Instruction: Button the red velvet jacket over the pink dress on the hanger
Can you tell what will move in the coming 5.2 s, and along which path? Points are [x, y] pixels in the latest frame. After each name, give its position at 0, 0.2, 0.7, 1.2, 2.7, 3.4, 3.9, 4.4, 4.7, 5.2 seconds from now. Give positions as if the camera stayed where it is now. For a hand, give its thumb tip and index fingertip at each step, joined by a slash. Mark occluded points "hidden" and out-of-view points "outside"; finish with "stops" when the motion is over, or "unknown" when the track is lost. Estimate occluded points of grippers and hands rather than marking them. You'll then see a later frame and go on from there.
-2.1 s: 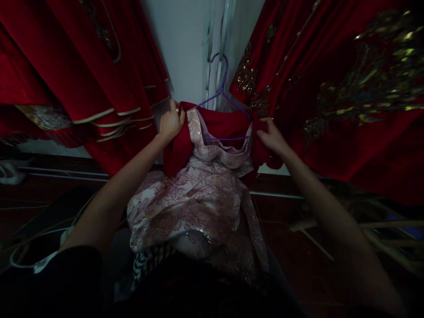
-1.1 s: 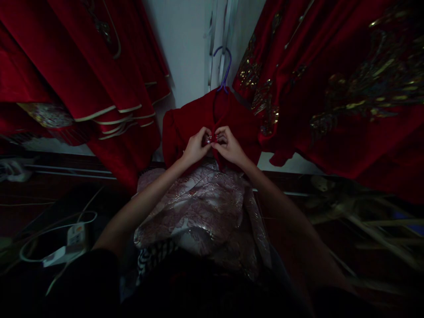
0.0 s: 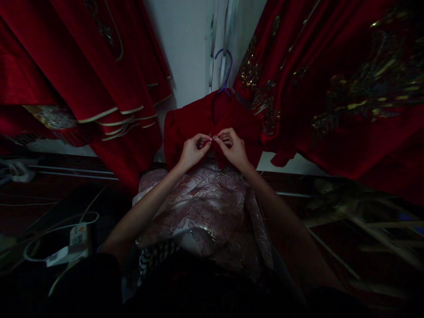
red velvet jacket: [212, 128] [213, 128] [213, 128] [212, 128] [212, 130] [213, 129] [213, 129] [213, 129] [214, 130] [216, 136]
left hand: [211, 143]/[210, 140] [214, 143]/[212, 141] [214, 143]/[215, 141] [219, 150]/[221, 142] [233, 159]/[224, 141] [238, 156]/[234, 154] [239, 172]/[239, 164] [234, 183]/[235, 182] [244, 189]/[244, 189] [200, 149]/[202, 148]
right hand: [217, 139]/[219, 137] [218, 140]/[218, 139] [217, 140]/[222, 138] [218, 142]/[223, 133] [227, 121]/[228, 108] [226, 128]/[228, 116] [221, 134]/[221, 125] [231, 121]/[232, 114] [232, 120]/[233, 115] [204, 155]/[204, 154]

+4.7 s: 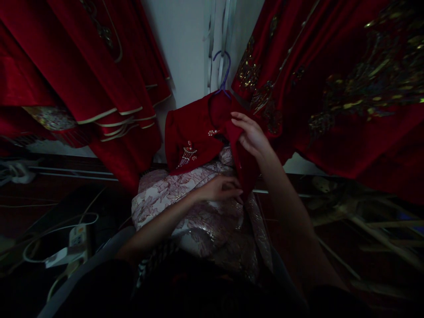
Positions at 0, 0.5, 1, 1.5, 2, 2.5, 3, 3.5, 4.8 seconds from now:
red velvet jacket: [212, 131] [214, 136] [215, 138] [215, 138] [214, 135] [214, 135] [215, 135] [214, 139] [214, 139]
left hand: [242, 189]/[242, 189] [199, 150]/[201, 149] [201, 157]/[202, 157] [193, 147]/[189, 145] [194, 145]/[193, 143] [194, 147]/[193, 144] [193, 148]/[192, 146] [196, 165]/[193, 157] [205, 174]/[202, 169]
right hand: [230, 121]/[231, 115] [203, 156]/[203, 155] [203, 165]/[206, 160] [202, 161]/[205, 154] [196, 147]/[200, 141] [195, 145]/[200, 139] [195, 145]/[198, 141] [210, 166]/[209, 164] [211, 169]/[213, 164]

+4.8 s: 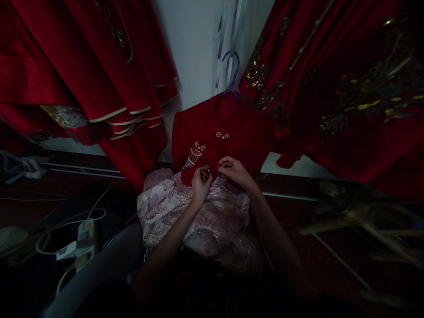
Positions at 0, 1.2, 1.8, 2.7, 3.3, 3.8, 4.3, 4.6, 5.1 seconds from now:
left hand: [211, 174]/[208, 169] [208, 173]/[206, 170] [206, 174]/[204, 170] [208, 177]/[206, 171] [208, 173]/[206, 171] [208, 174]/[206, 172] [201, 158]/[202, 158] [198, 147]/[198, 149] [202, 147]/[199, 148]
right hand: [218, 169]/[220, 165] [210, 169]/[209, 165] [208, 172]/[207, 168] [208, 172]/[211, 167] [213, 167]/[213, 167] stops

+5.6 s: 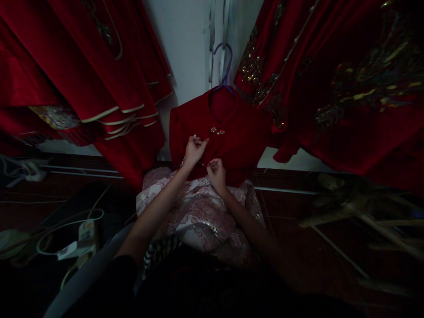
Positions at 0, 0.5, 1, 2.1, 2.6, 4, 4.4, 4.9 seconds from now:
red velvet jacket: [217, 135] [218, 137] [213, 131] [215, 140] [221, 116] [176, 157] stops
pink brocade dress: [202, 211] [202, 211] [202, 211] [202, 211] [202, 211] [205, 195] [207, 199] [206, 199]
left hand: [207, 139]/[201, 139] [221, 136]/[221, 133] [217, 129]/[218, 131] [210, 123]/[212, 118] [174, 111]/[173, 103] [180, 135]/[176, 140] [216, 139]/[216, 140] [216, 150]/[217, 150]
right hand: [209, 166]/[211, 164] [209, 166]/[211, 164] [230, 121]/[231, 120] [215, 113]/[233, 107] [254, 111]/[252, 119] [279, 127]/[276, 129] [252, 133]/[251, 134] [292, 128]/[290, 129]

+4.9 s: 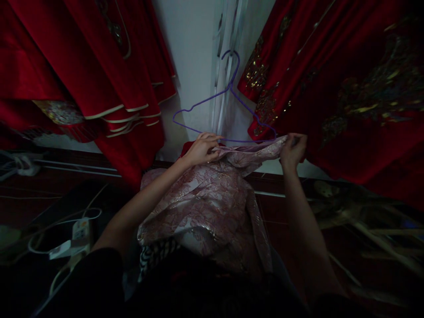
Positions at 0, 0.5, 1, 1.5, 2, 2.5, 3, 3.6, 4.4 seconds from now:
red velvet jacket: [187, 148] [187, 148] [187, 148] [187, 148] [187, 148] [187, 148] [183, 156] [164, 143] [189, 137]
left hand: [218, 153]/[219, 153] [222, 151]/[223, 151] [202, 123]/[202, 125] [174, 125]/[173, 126] [184, 116]/[183, 115] [174, 115]/[181, 121] [185, 153]/[182, 152] [180, 107]/[176, 106] unknown
right hand: [293, 135]/[291, 136] [274, 115]/[271, 117] [259, 109]/[256, 106] [264, 106]/[261, 102] [262, 108]/[258, 105] [258, 107]/[254, 107] [256, 108]/[253, 109] [256, 107]/[256, 108] [242, 104]/[246, 111]

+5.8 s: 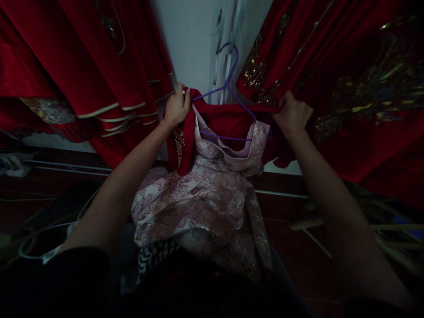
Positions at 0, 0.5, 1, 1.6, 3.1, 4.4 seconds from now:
red velvet jacket: [222, 122] [226, 126] [230, 132] [221, 135] [222, 135] [222, 132]
left hand: [193, 91]/[190, 92] [188, 100]/[186, 98] [188, 105]/[186, 105] [221, 119]/[219, 124] [220, 139]/[218, 140] [221, 152]/[227, 140]
right hand: [270, 106]/[276, 106] [270, 126]/[279, 131] [216, 121]/[223, 122] [223, 127]/[226, 131] [226, 136]/[221, 130] [220, 149]/[230, 130]

